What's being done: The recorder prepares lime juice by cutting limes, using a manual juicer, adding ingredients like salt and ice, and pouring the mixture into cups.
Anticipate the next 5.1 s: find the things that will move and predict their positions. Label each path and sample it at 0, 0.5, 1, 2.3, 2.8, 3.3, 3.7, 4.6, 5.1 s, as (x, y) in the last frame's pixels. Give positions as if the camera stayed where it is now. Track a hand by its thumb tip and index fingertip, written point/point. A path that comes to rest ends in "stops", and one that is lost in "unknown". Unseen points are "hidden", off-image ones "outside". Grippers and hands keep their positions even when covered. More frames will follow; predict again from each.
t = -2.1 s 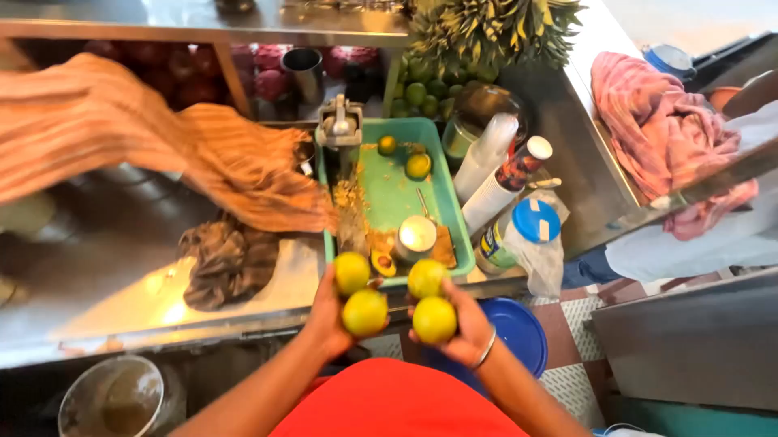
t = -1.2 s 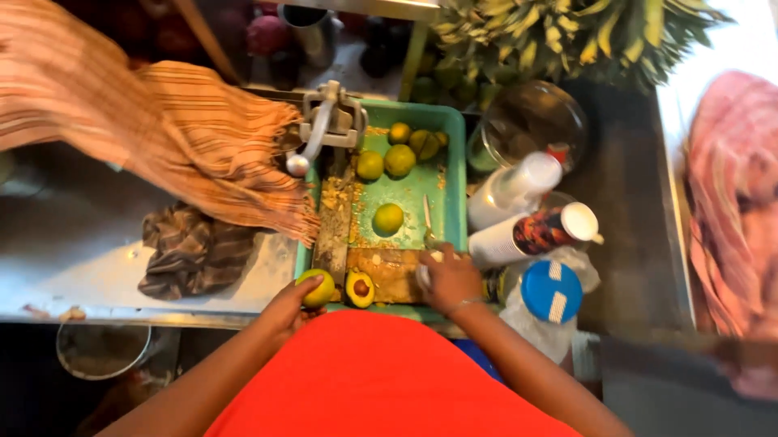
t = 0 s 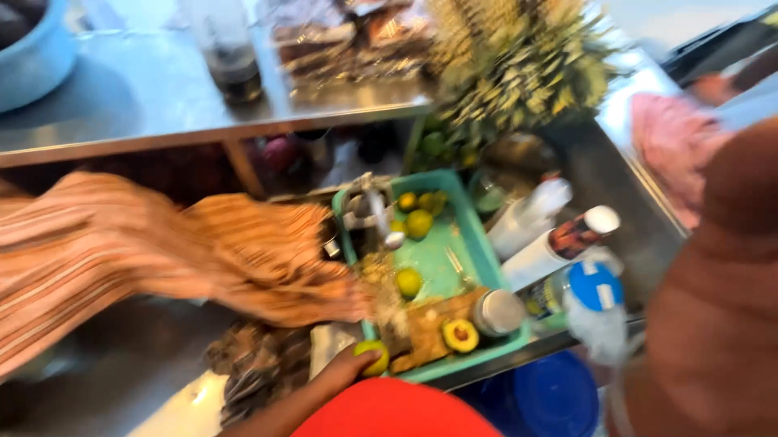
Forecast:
yellow-green lime: (371, 357) (381, 345) (389, 342) (387, 339) (409, 337) (418, 329) (424, 325) (441, 301) (394, 336)
left hand: (387, 348)/(389, 354) (387, 341)/(386, 343) (397, 339)/(400, 339) (381, 332)/(382, 341) (387, 342)/(393, 329) unknown

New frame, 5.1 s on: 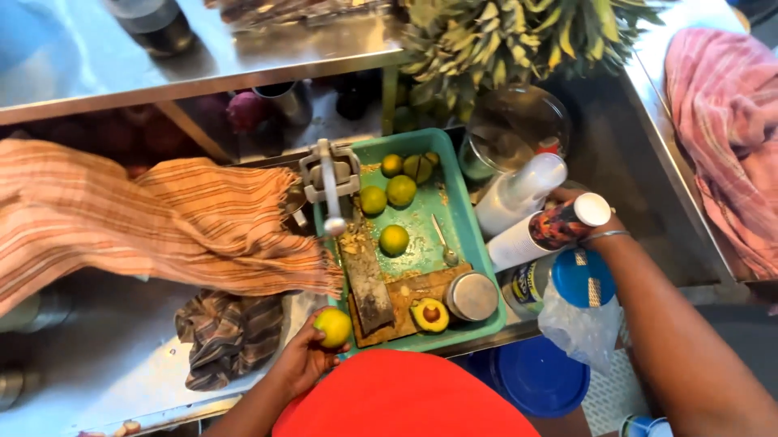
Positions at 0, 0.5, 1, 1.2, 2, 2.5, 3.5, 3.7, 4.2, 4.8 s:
yellow-green lime: (332, 327) (339, 288) (368, 287) (372, 282) (374, 281) (380, 283) (405, 210) stops
yellow-green lime: (394, 239) (394, 239) (394, 239) (394, 239) (394, 239) (394, 239) (355, 270) (350, 282) (346, 274) (340, 262)
kitchen knife: hidden hidden (379, 302) (376, 294) (379, 301) (391, 311) (412, 330) (376, 282) (381, 298) (387, 316)
left hand: (322, 333)/(331, 307) (342, 306)/(349, 263) (376, 307)/(370, 270) (371, 297)/(363, 274) (369, 285)/(364, 276) (381, 286)/(369, 266) (373, 292)/(370, 257) (365, 294)/(362, 270) (364, 278)/(360, 269) (374, 277)/(370, 261)
right hand: (557, 219)/(552, 208) (645, 393)/(642, 399) (390, 320)/(390, 322) (379, 309)/(382, 307) (380, 329)/(392, 316) (385, 320)/(391, 319) (407, 364)/(417, 352) (378, 314)/(389, 306) (376, 326)/(387, 308) (390, 346)/(402, 331)

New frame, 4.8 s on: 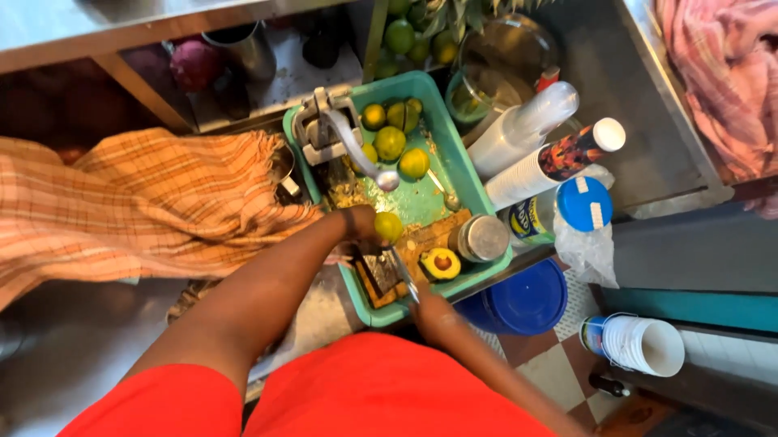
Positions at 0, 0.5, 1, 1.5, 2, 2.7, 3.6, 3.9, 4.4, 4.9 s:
yellow-green lime: (365, 157) (369, 161) (378, 250) (382, 247) (382, 235) (400, 186) stops
yellow-green lime: (389, 143) (389, 143) (389, 143) (389, 143) (389, 143) (388, 192) (381, 238) (377, 233) (399, 217) (399, 217)
yellow-green lime: (387, 227) (443, 193) stops
small yellowish lime: (373, 117) (373, 117) (373, 117) (373, 117) (373, 117) (373, 117) (373, 117) (373, 117) (372, 108) (390, 141)
kitchen knife: (405, 274) (457, 292) (380, 235) (389, 260) (397, 283) (444, 287) (399, 272) (385, 268) (449, 297) (438, 294)
left hand: (382, 240)/(372, 224) (379, 176)/(375, 157) (373, 262)/(362, 241) (370, 246)/(364, 236) (384, 251)/(366, 245) (400, 208)/(382, 177) (368, 236)/(362, 228) (374, 254)/(364, 247) (377, 117)/(362, 103) (375, 158)/(386, 127)
right hand: (414, 303)/(422, 286) (451, 338)/(459, 327) (391, 269)/(400, 260) (392, 284)/(399, 271) (407, 310)/(412, 288) (441, 324)/(446, 313) (392, 284)/(399, 271) (392, 282)/(398, 273) (448, 342)/(456, 335) (439, 335)/(446, 328)

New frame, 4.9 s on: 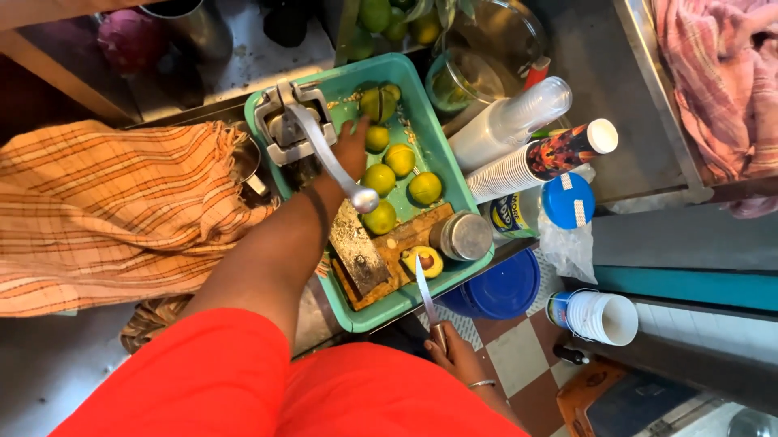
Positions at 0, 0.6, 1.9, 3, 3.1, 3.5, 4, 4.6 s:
small yellowish lime: (376, 138) (374, 159) (385, 321) (425, 290) (411, 304) (370, 325) (370, 310) (371, 297)
kitchen knife: (427, 299) (442, 306) (565, 124) stops
left hand: (355, 151)/(367, 116) (372, 174)/(372, 144) (387, 322)/(382, 281) (403, 270)/(377, 247) (390, 272)/(365, 251) (367, 286)/(350, 265) (364, 274)/(345, 254) (356, 260)/(339, 244)
right hand: (428, 341)/(435, 332) (442, 345)/(447, 339) (585, 213)/(558, 212) (424, 286)/(415, 255) (411, 293)/(406, 263) (388, 317)/(393, 290) (389, 308)/(394, 283) (390, 299)/(393, 274)

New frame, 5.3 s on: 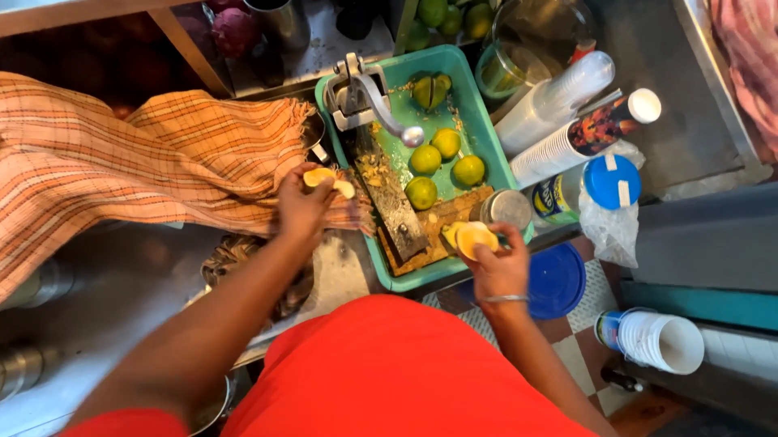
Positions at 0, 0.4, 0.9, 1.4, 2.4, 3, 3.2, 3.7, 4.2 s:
small yellowish lime: (475, 240) (429, 243) (438, 273) (456, 310) (379, 155) (381, 134) (354, 149) (366, 221) (354, 138)
metal lever citrus press: (357, 96) (357, 96) (362, 97) (376, 137) (368, 123) (376, 135) (374, 138) (375, 147) (380, 134)
green plastic tray: (423, 166) (423, 166) (426, 174) (434, 199) (432, 189) stops
left hand: (341, 182)/(327, 168) (420, 244)/(422, 201) (369, 112)/(371, 79) (396, 101)/(377, 107) (371, 51)/(375, 89) (375, 56)/(375, 91) (379, 64)/(373, 96) (393, 148)/(380, 125) (374, 58)/(376, 89)
right hand: (471, 246)/(483, 225) (436, 234)/(423, 239) (425, 280)/(433, 260) (443, 317)/(451, 302) (361, 139)/(364, 143) (376, 138)/(393, 114) (376, 149)/(380, 138) (371, 233)/(365, 214) (379, 156)/(379, 130)

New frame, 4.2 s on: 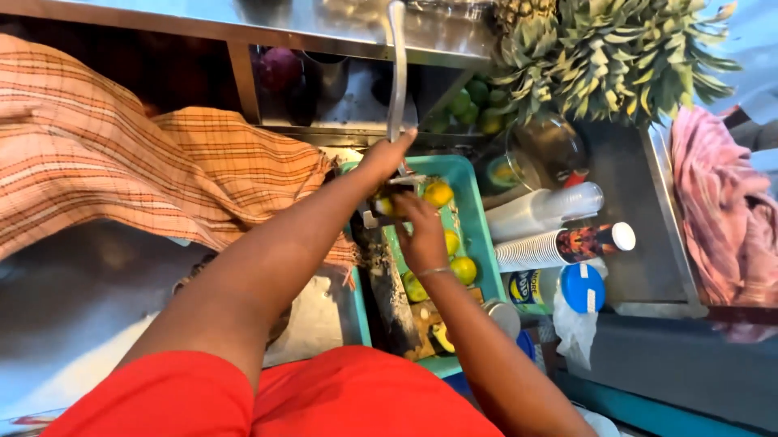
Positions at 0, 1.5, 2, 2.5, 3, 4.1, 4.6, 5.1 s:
yellow-green lime: (441, 246) (441, 246) (441, 246) (441, 246) (434, 255) (402, 207) (507, 197) (448, 200)
small yellowish lime: (389, 204) (386, 194) (387, 194) (439, 184) (426, 188) stops
left hand: (413, 135)/(403, 157) (411, 130)/(403, 154) (412, 129)/(405, 157) (413, 129)/(404, 152) (412, 130)/(399, 161) (412, 131)/(398, 158) (423, 180)/(413, 177) (422, 198)/(414, 188)
right hand: (403, 223)/(409, 201) (381, 205)/(404, 184) (382, 205)/(400, 186) (439, 192)/(441, 187) (431, 274)/(432, 241) (401, 232)/(406, 197) (499, 190)/(488, 170) (398, 316)/(384, 302)

